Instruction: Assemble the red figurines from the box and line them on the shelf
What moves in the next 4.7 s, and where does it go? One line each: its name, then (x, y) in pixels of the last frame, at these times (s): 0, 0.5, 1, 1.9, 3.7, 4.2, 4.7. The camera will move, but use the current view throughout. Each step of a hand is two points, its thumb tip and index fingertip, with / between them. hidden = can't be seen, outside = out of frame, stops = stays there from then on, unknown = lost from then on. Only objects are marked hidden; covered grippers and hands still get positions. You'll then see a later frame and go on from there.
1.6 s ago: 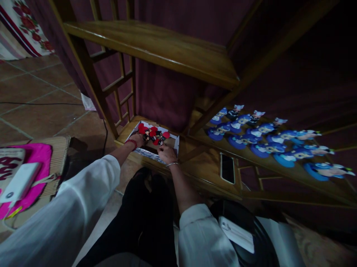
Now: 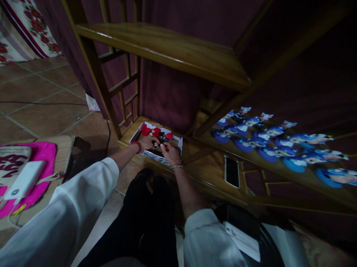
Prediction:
left hand: (152, 147)/(159, 144) (157, 148)/(160, 144) (157, 145)/(155, 143) (160, 145)/(160, 142) (159, 148)/(162, 140) (157, 148)/(161, 140) (159, 147)/(162, 137)

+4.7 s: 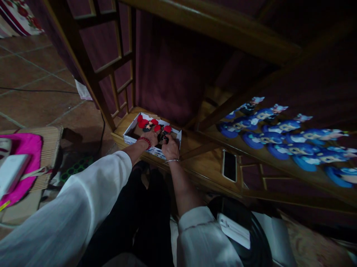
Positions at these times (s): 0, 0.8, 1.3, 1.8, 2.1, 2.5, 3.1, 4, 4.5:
left hand: (156, 140)/(160, 129) (158, 137)/(155, 133) (157, 136)/(157, 134) (161, 137)/(162, 132) (161, 133)/(164, 128) (156, 132)/(156, 125) stops

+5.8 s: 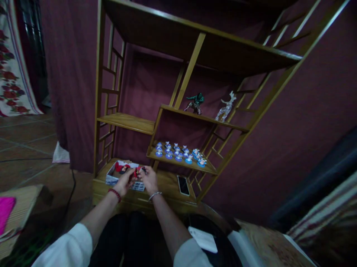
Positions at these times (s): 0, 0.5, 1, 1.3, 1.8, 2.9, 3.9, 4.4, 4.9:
red figurine with black hair: (138, 172) (139, 179) (143, 187) (144, 188) (138, 191) (126, 192) (124, 197) (126, 203) (132, 210)
left hand: (137, 168)/(138, 171) (132, 177)/(137, 178) (135, 186)/(141, 183) (136, 188)/(140, 186) (131, 191)/(135, 192) (120, 195)/(124, 193) (116, 196)/(123, 197) (119, 201)/(125, 202) (126, 206)/(132, 209)
right hand: (143, 170)/(142, 167) (145, 175)/(146, 171) (147, 186)/(148, 176) (146, 189)/(148, 177) (142, 193)/(143, 181) (127, 194)/(130, 182) (125, 200)/(125, 186) (127, 205)/(121, 193) (133, 211)/(127, 199)

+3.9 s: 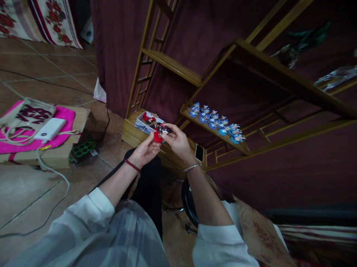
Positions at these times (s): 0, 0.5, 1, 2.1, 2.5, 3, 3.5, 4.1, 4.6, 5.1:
red figurine with black hair: (161, 134) (162, 139) (166, 145) (177, 154) (176, 153) (169, 149) (165, 148) (160, 144) (149, 137) (149, 137)
left hand: (153, 132)/(158, 135) (155, 136)/(161, 138) (160, 142)/(167, 145) (172, 151)/(174, 153) (171, 151)/(173, 153) (166, 147)/(168, 149) (162, 145)/(166, 148) (156, 142)/(159, 145) (144, 134)/(148, 139) (143, 133)/(150, 136)
right hand: (162, 136)/(163, 126) (164, 140)/(160, 129) (168, 147)/(165, 135) (178, 155)/(176, 143) (177, 155)/(174, 144) (172, 152)/(168, 140) (167, 151)/(164, 139) (160, 148)/(157, 138) (148, 142)/(145, 132) (152, 141)/(145, 125)

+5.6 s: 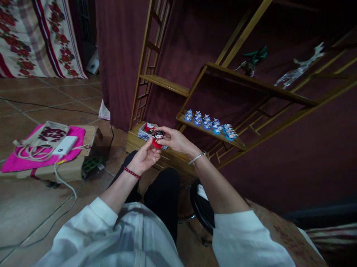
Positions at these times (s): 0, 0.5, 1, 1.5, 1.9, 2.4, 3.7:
red figurine with black hair: (158, 139) (157, 142) (159, 144) (162, 144) (163, 142) (165, 133) (161, 99)
left hand: (152, 138)/(158, 142) (154, 141)/(159, 143) (156, 143)/(159, 145) (159, 144)/(163, 147) (161, 142)/(164, 144) (161, 134)/(166, 136) (159, 99)/(160, 100)
right hand: (158, 144)/(153, 132) (158, 146)/(154, 135) (159, 147)/(157, 131) (161, 149)/(160, 141) (164, 147)/(162, 142) (165, 138)/(163, 133) (160, 103)/(160, 98)

